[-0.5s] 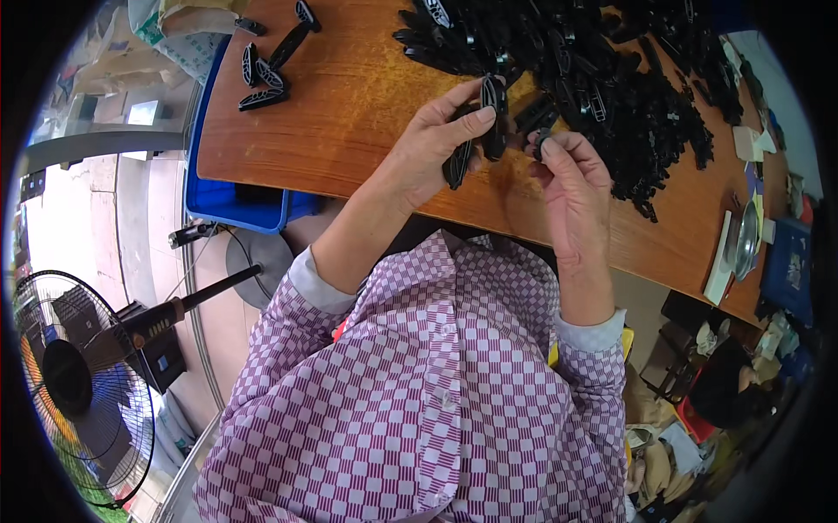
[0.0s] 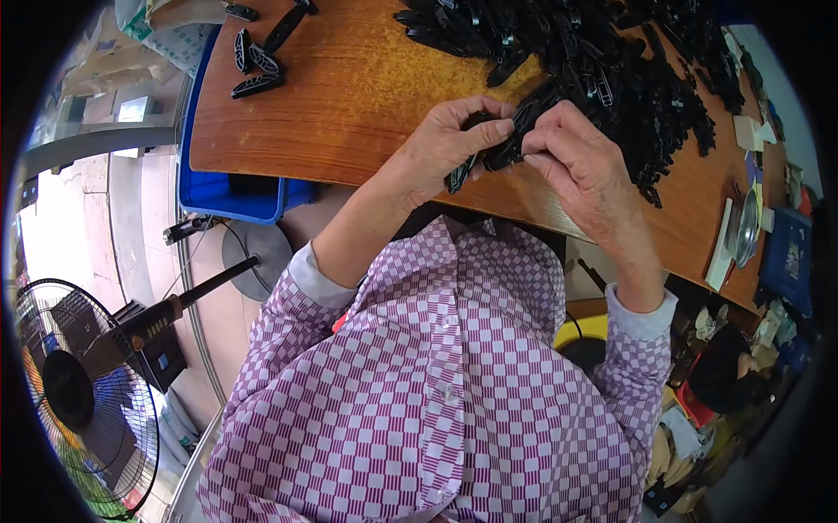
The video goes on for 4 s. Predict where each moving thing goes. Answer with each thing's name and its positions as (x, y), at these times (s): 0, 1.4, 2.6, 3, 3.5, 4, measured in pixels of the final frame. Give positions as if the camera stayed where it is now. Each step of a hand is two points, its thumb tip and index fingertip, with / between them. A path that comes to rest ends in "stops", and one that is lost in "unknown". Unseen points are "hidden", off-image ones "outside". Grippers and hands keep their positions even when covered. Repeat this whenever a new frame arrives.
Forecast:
black oblong plastic clip: (499, 141) (479, 129) (295, 96) stops
black oblong plastic clip: (462, 163) hidden (311, 148) stops
black oblong plastic clip: hidden hidden (540, 119) (517, 138) (537, 156) (555, 152)
small black plastic insert: hidden hidden (599, 131) (555, 136) (564, 153) (571, 149)
left hand: (511, 122)/(515, 120) (487, 151)/(500, 119) (554, 122)/(540, 111) (520, 129)/(526, 123) (530, 154)/(545, 139) (551, 162)/(552, 132)
right hand: (534, 159)/(533, 144) (596, 200)/(609, 176) (615, 128)/(601, 121) (570, 151)/(573, 139) (576, 172)/(580, 166) (576, 169)/(581, 160)

